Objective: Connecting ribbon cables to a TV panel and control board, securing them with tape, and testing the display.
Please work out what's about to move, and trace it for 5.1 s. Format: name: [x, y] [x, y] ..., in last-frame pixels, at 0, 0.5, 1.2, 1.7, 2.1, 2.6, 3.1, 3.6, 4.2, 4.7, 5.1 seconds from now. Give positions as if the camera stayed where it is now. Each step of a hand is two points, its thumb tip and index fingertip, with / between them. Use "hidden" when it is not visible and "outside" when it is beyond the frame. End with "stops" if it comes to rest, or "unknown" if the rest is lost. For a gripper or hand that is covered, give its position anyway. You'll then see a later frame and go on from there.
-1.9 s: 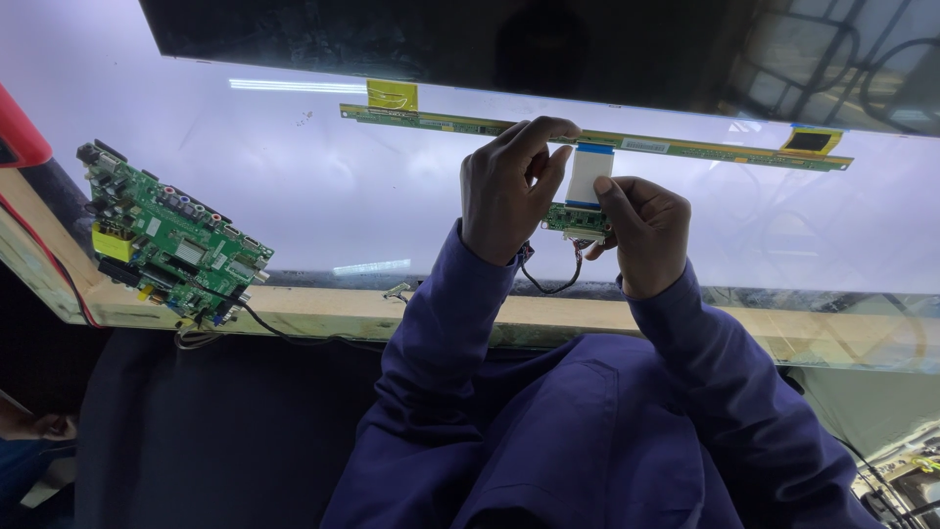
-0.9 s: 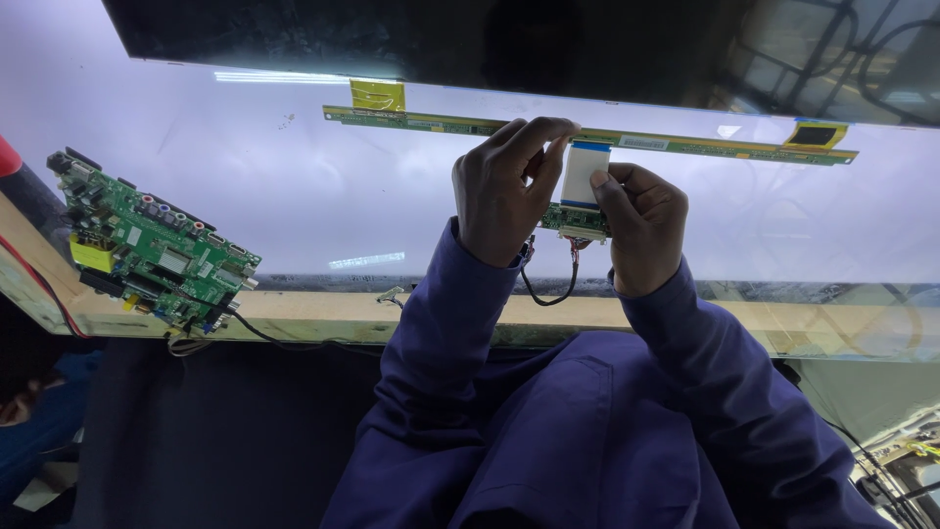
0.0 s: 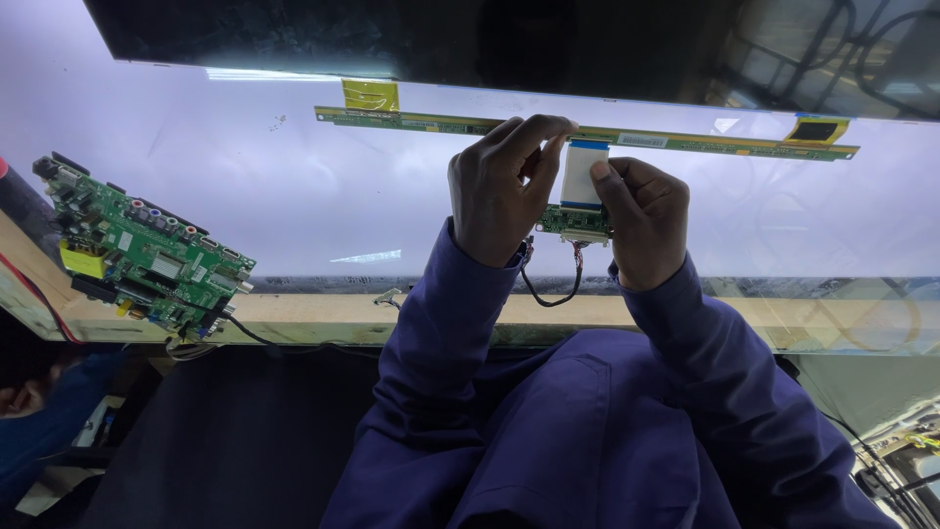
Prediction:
short black cable with connectors: [555, 303] [556, 303] [556, 301] [554, 302] [554, 302] [553, 302] [546, 278] stops
left hand: [559, 134]/[573, 125] [557, 134]/[572, 126] [558, 134]/[571, 123] [569, 138]/[574, 129] [580, 135]/[573, 128] [582, 141]/[573, 129] [572, 141]/[572, 130] [569, 170]/[562, 145] [444, 347]/[432, 340] [414, 339]/[406, 340] [585, 261]/[554, 264]
right hand: [597, 163]/[577, 176] [597, 163]/[577, 177] [595, 160]/[575, 178] [592, 160]/[575, 176] [598, 157]/[579, 175] [599, 160]/[579, 176] [616, 149]/[636, 203] [597, 131]/[632, 143] [639, 183]/[631, 191] [629, 277]/[617, 279] [605, 241]/[589, 251]

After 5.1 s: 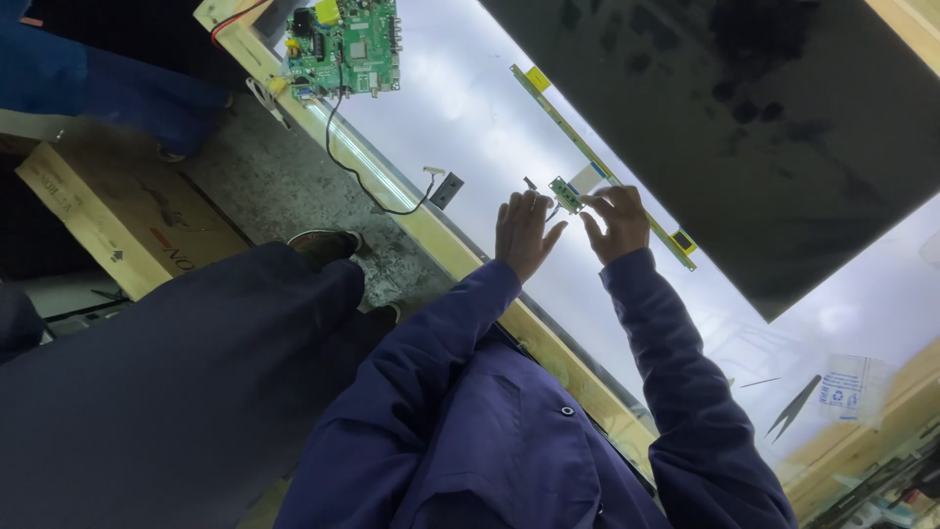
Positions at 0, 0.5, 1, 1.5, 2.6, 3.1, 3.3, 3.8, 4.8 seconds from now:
short black cable with connectors: [549, 215] [551, 216] [552, 218] [553, 217] [540, 217] [556, 270] [608, 308] [918, 346] outside
left hand: [564, 222]/[550, 208] [571, 216]/[554, 199] [572, 219]/[555, 196] [569, 221]/[557, 203] [562, 221]/[549, 201] [579, 279]/[586, 249] [620, 335]/[644, 295] [528, 282]/[535, 274] [450, 249]/[458, 245]
right hand: [584, 211]/[580, 199] [583, 216]/[551, 181] [583, 215]/[556, 185] [582, 217]/[554, 187] [581, 221]/[555, 186] [582, 267]/[576, 250] [644, 313]/[643, 298] [938, 374]/outside outside

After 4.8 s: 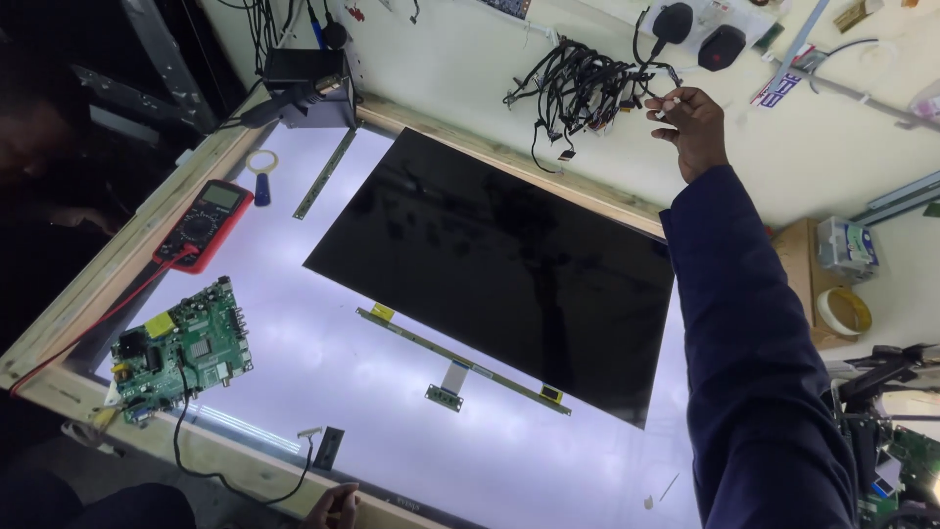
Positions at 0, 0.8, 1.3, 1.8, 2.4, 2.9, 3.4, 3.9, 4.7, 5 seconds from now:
small dark rectangular circuit board: [329, 448] [329, 448] [331, 443] [339, 448] [348, 456] [609, 437] [803, 426] hidden hidden hidden
long black cable with white connector: [223, 479] [223, 479] [223, 479] [227, 470] [234, 468] [288, 433] [385, 409] [381, 409] [314, 398] [318, 408]
left hand: [350, 495]/[357, 486] [354, 496]/[356, 487] [345, 444]/[305, 440] [339, 463]/[326, 447] [323, 465]/[322, 461] [365, 438]/[367, 433] [393, 409]/[390, 410] [391, 412]/[391, 409] [411, 407]/[411, 405] [421, 425]/[419, 423]
right hand: [663, 98]/[668, 100] [677, 126]/[674, 121] [491, 395]/[485, 385] [431, 467]/[422, 463] [344, 484]/[347, 437] [613, 457]/[610, 424] [784, 426]/[802, 413] [871, 379]/[884, 365] [526, 402]/[518, 384] [467, 399]/[456, 394]

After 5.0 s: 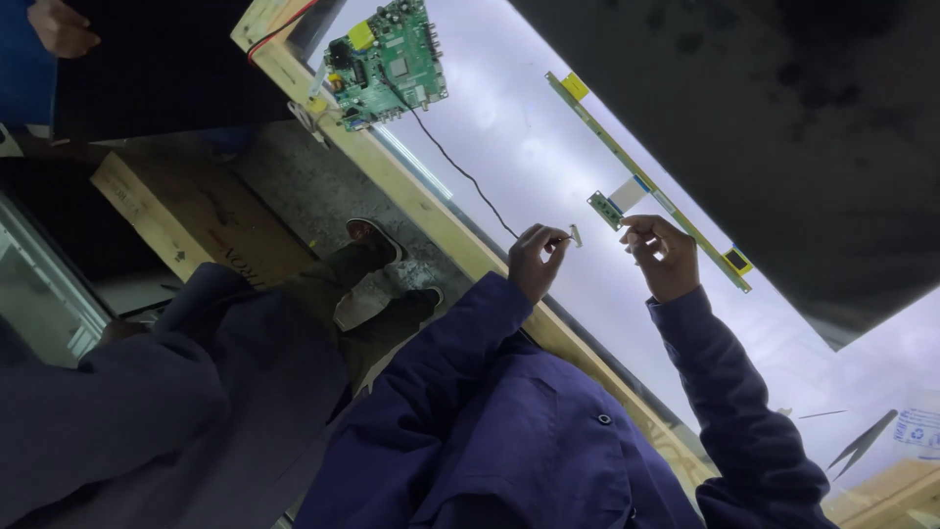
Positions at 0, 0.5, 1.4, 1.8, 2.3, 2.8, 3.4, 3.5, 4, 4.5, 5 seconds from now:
long black cable with white connector: [474, 181] [502, 198] [498, 194] stops
left hand: [569, 240]/[568, 238] [594, 264]/[596, 262] [588, 233]/[581, 222] [603, 235]/[588, 219] [602, 237]/[584, 216] [602, 237]/[588, 217] stops
right hand: [631, 237]/[622, 226] [652, 229]/[644, 221] [619, 232]/[593, 194] stops

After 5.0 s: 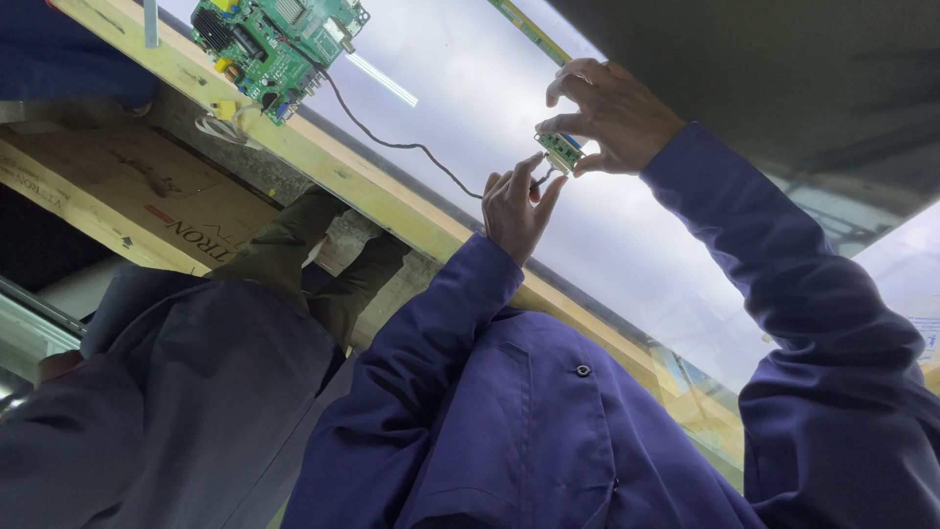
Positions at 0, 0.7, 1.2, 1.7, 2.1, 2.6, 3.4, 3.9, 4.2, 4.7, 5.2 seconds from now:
left hand: [563, 177]/[544, 160] [564, 175]/[544, 157] [565, 174]/[545, 156] [565, 171]/[547, 151] [563, 174]/[544, 150] [532, 157]/[543, 135] [548, 153]/[568, 130] [550, 151]/[558, 136] [553, 152]/[558, 135] [551, 163]/[562, 129] [358, 235]/[352, 220]
right hand: [575, 177]/[545, 134] [575, 177]/[545, 134] [573, 176]/[545, 134] [575, 177]/[546, 134] [576, 169]/[545, 131] [557, 189]/[590, 157] [568, 169]/[586, 157] [572, 173]/[587, 159] [571, 170]/[585, 161] [587, 185]/[586, 173] [605, 173]/[594, 163]

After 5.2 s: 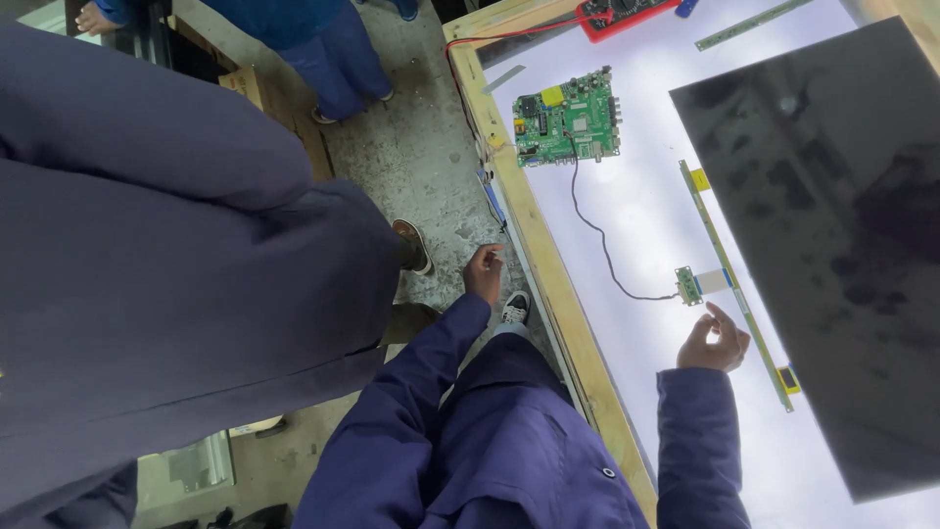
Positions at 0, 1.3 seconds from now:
thin black power cord: [482, 165] [487, 205]
left hand: [495, 262]/[502, 249] [499, 241]/[505, 237]

